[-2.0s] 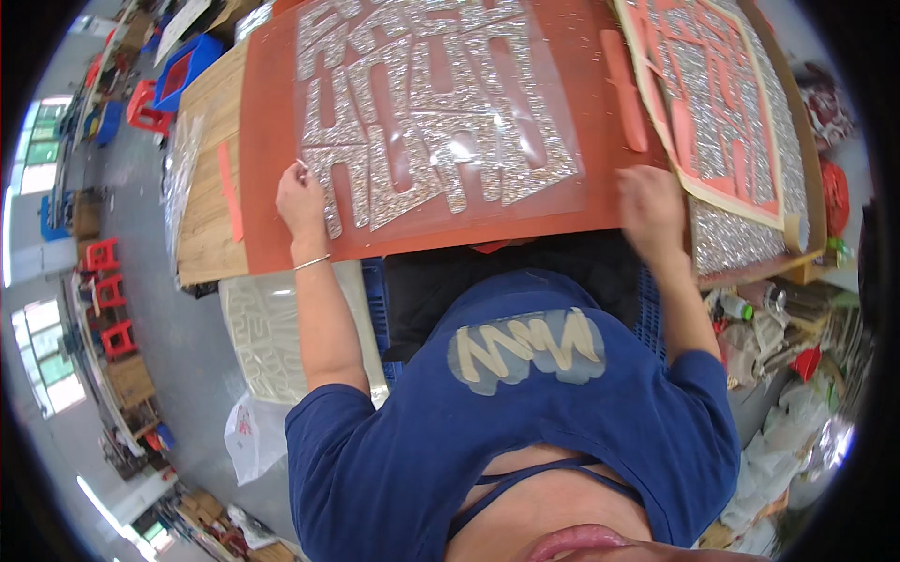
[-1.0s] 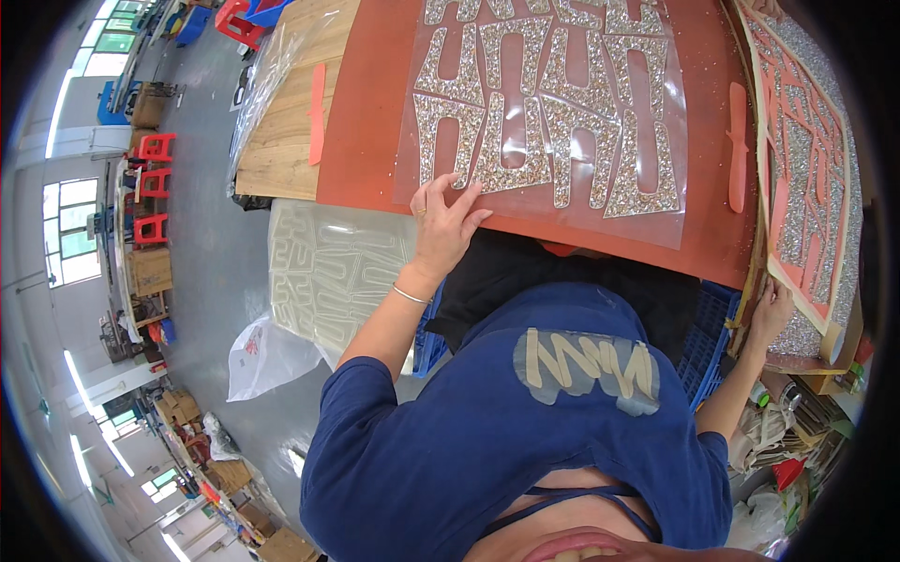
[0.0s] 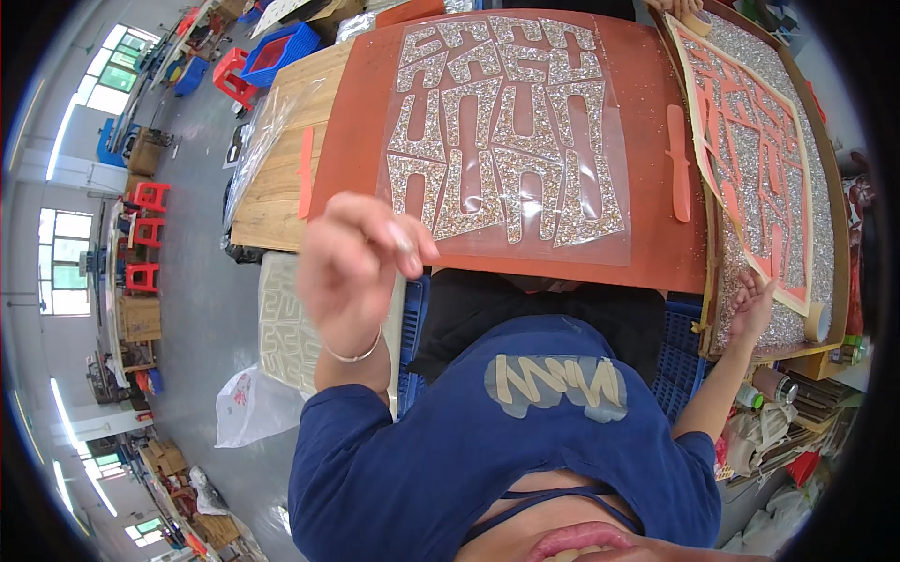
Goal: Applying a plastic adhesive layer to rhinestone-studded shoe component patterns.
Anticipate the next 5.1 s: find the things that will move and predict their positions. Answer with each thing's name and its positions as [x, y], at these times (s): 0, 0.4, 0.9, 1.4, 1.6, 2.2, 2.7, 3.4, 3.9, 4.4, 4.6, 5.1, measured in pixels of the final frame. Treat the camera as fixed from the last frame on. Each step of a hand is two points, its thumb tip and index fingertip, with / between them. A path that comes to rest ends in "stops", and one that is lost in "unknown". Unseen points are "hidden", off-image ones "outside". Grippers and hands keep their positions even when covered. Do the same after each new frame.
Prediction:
pink stencil with cream taped border: [748, 162] [756, 153] [761, 187] stops
left hand: [380, 273]/[373, 281] outside [353, 438]/[402, 346] [514, 289]/[515, 284] [510, 287]/[511, 283] [518, 250]/[513, 236] [517, 250]/[505, 234] [514, 252]/[509, 235] [516, 255]/[506, 228] [509, 253]/[506, 235] [516, 257]/[509, 235] [530, 274]/[508, 236]
right hand: [769, 279]/[751, 270] [789, 255]/[781, 261] [746, 306]/[748, 302] [742, 303]/[745, 302] [742, 300]/[743, 301] [737, 298]/[742, 300] [741, 298]/[744, 301] [747, 298]/[749, 300] stops

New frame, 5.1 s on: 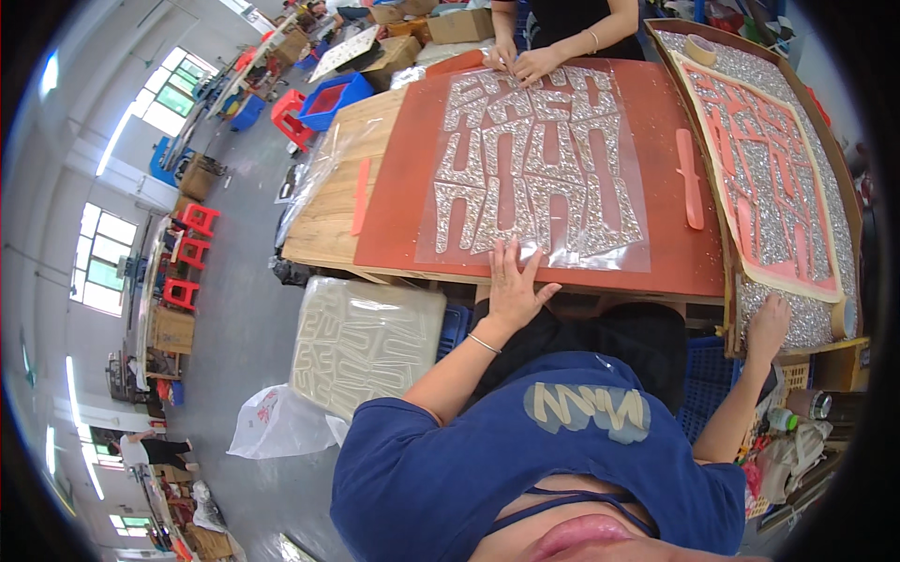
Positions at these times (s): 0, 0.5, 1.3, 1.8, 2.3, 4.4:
left hand: [559, 285]/[539, 250] [558, 287]/[537, 249] [553, 288]/[537, 252] [550, 288]/[538, 253] [499, 243]/[492, 228] [456, 327]/[440, 324]
right hand: [771, 304]/[773, 301] [765, 303]/[769, 304] [769, 304]/[772, 304] [673, 286]/[676, 269] [657, 283]/[663, 265] [673, 252]/[671, 237]

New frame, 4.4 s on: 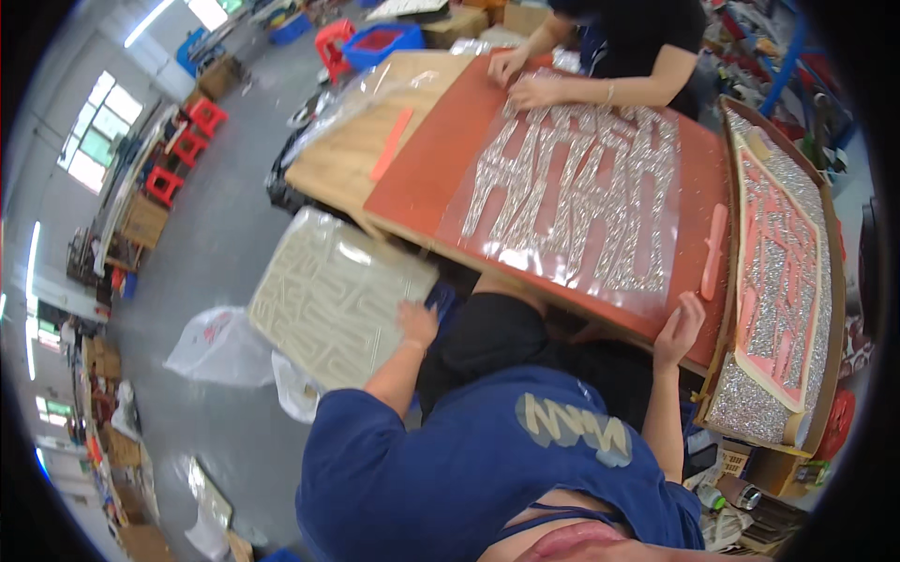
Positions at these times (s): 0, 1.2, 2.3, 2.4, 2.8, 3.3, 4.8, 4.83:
left hand: [440, 306]/[424, 298] [435, 316]/[432, 310] [438, 315]/[436, 312] [438, 320]/[435, 317] [448, 310]/[448, 308] [458, 325]/[453, 322] [495, 326]/[494, 337] [493, 324]/[492, 336]
right hand: [681, 311]/[685, 297] [646, 399]/[646, 396] [635, 405]/[636, 401] [632, 406]/[633, 401] [628, 426]/[635, 420] [654, 396]/[655, 390] [665, 302]/[671, 276] [665, 303]/[670, 277]

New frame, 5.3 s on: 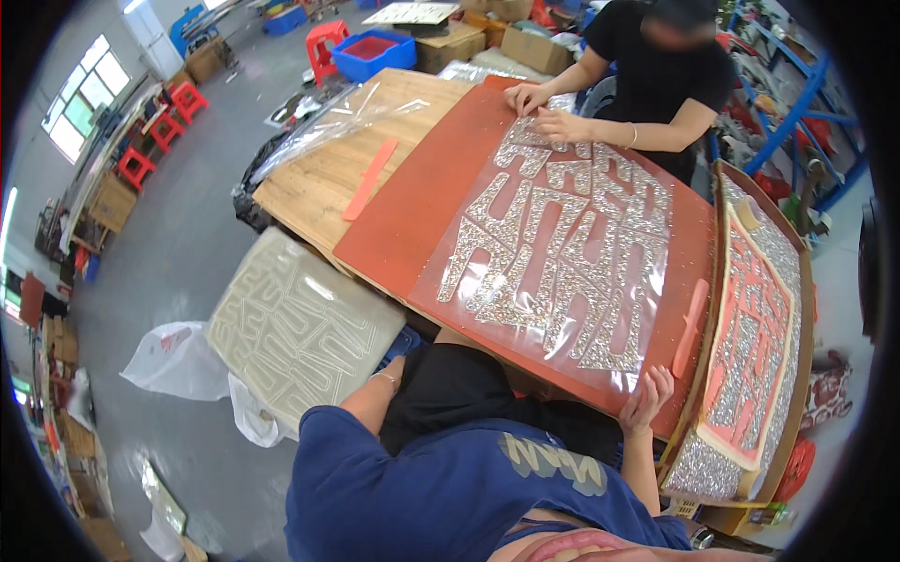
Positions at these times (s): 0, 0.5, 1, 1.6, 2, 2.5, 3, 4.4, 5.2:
clear plastic film sheet: [326, 129] [326, 129] [326, 129] [326, 129] [326, 129] [341, 122] [337, 114] [558, 115] [615, 189]
left hand: [414, 354]/[418, 366] [391, 404]/[386, 406] [351, 389]/[346, 386] [306, 173]/[300, 166] [376, 122]/[375, 109] [391, 120]/[392, 118] [371, 104]/[372, 102] [605, 166]/[605, 155] [590, 298]/[601, 298]
right hand: [642, 389]/[649, 375] [681, 321]/[674, 310] [664, 340]/[654, 335] [580, 449]/[580, 430] [577, 466]/[581, 448] [572, 472]/[577, 453] [572, 463]/[581, 445] outside/[600, 535] [648, 266]/[638, 260]

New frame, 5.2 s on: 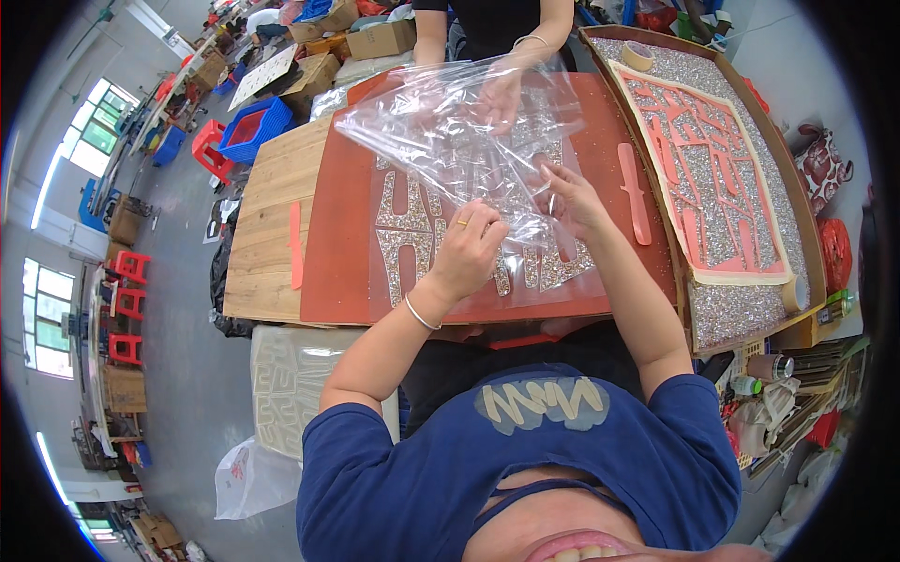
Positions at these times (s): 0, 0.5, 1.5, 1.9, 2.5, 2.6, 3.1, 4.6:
clear plastic film sheet: [457, 133] [514, 104] [548, 134] [538, 128] [475, 115] [476, 106] [480, 118] [473, 73]
left hand: [495, 235]/[502, 230] [453, 204]/[444, 198] [523, 167]/[541, 178] [523, 174]/[538, 185] [516, 190]/[525, 193] [510, 191]/[517, 195] [480, 198]/[495, 204] [365, 72]/[359, 98]
right hand: [542, 171]/[536, 170] [545, 188]/[540, 188] [537, 211]/[526, 213] [535, 222]/[520, 222] [603, 141]/[584, 153] [601, 117]/[579, 126] [582, 122]/[576, 124] [538, 143]/[542, 127]

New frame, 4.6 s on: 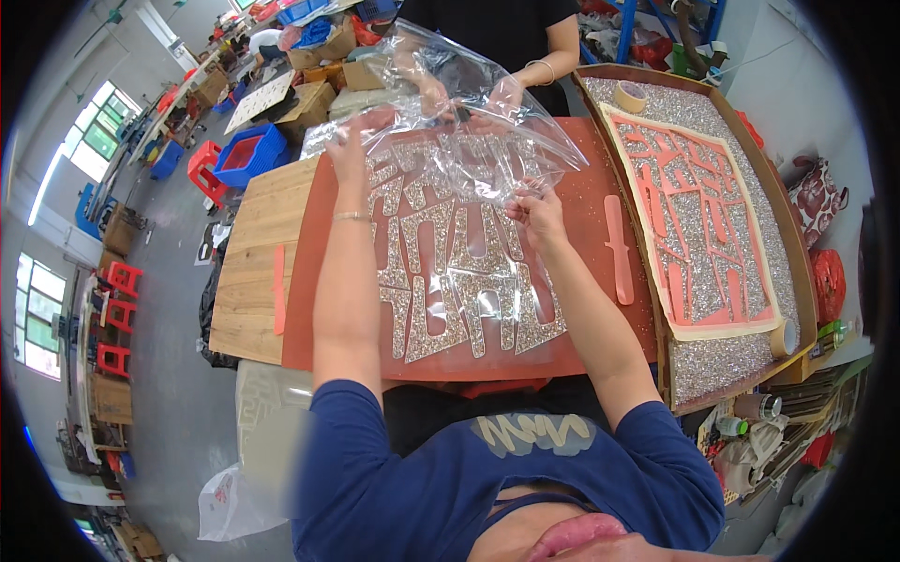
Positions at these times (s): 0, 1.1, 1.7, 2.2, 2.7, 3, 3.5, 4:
clear plastic film sheet: [457, 124] [439, 143] [465, 141] [463, 143] [479, 157] [478, 144] [471, 213] [489, 245]
left hand: [347, 122]/[343, 145] [363, 199]/[375, 192] [361, 190]/[372, 185] [352, 193]/[363, 186] [367, 205]/[379, 196] [377, 205]/[391, 198] [350, 275]/[365, 266] [346, 298]/[369, 288]
right hand: [521, 199]/[527, 180] [541, 129]/[535, 118] [561, 146]/[556, 149] [569, 145]/[561, 140] [584, 161]/[579, 158] [584, 167]/[577, 163] [613, 216]/[604, 213] [625, 258]/[617, 253]

